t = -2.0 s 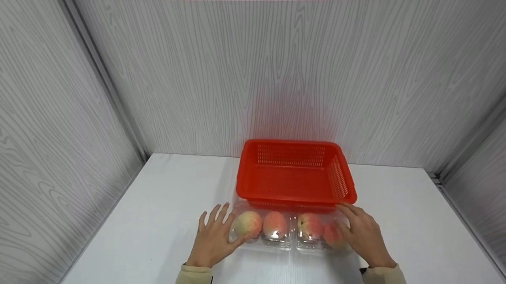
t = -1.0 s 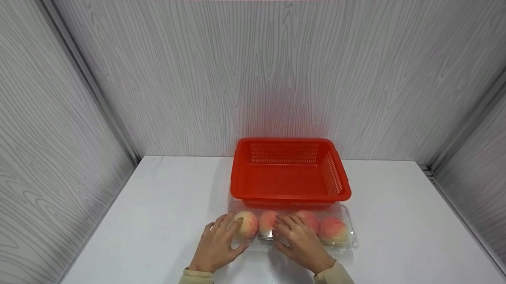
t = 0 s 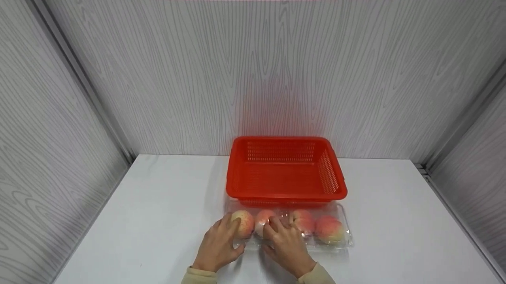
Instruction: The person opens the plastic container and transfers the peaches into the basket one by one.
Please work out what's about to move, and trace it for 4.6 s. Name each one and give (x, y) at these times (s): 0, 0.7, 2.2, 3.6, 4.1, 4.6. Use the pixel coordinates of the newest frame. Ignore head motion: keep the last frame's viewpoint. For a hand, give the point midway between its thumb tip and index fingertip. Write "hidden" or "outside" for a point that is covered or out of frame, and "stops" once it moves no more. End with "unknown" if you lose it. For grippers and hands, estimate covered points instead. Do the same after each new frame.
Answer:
left hand: (238, 229) (236, 226) (236, 225) (232, 223) (229, 222) (230, 216)
right hand: (262, 232) (261, 227) (263, 219) (263, 222) (267, 221) (264, 214)

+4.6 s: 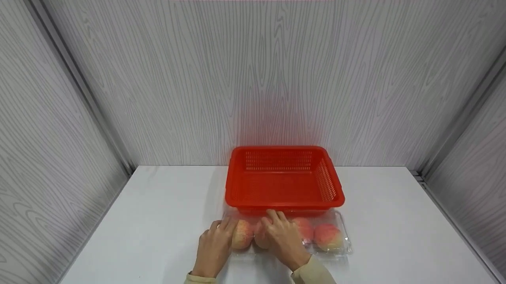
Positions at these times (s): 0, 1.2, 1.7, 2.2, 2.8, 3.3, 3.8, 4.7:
left hand: (229, 225) (225, 204) (216, 211) (220, 222) (226, 229) (227, 234) (229, 237) (231, 237)
right hand: (263, 222) (267, 209) (271, 208) (275, 208) (277, 220) (267, 228) (258, 228) (259, 231)

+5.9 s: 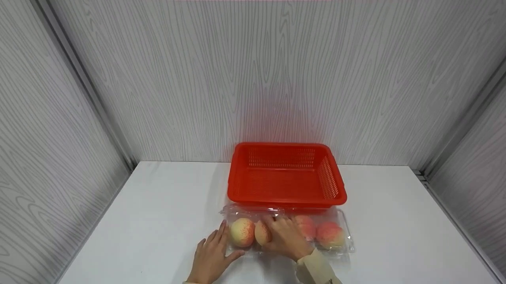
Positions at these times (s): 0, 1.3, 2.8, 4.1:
peach: (266, 233) (272, 236) (289, 236) (303, 212)
right hand: (258, 226) (265, 231) (280, 232) (295, 209)

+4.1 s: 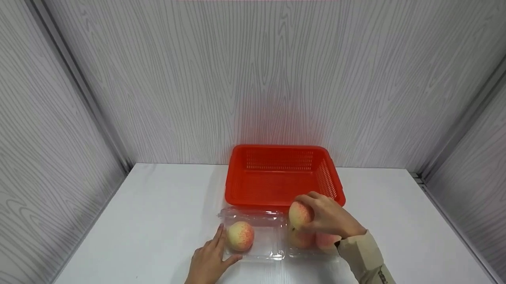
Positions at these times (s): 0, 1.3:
peach: (301, 215) (303, 188)
right hand: (294, 212) (296, 184)

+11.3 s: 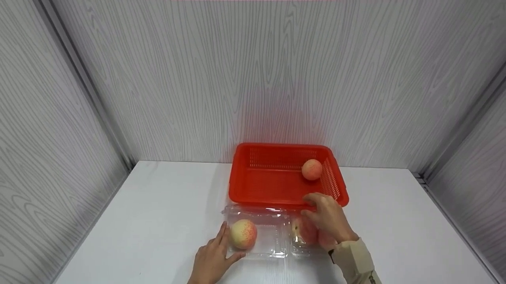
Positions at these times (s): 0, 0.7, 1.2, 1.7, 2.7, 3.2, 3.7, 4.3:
right hand: (299, 202) (291, 210) (286, 216) unknown

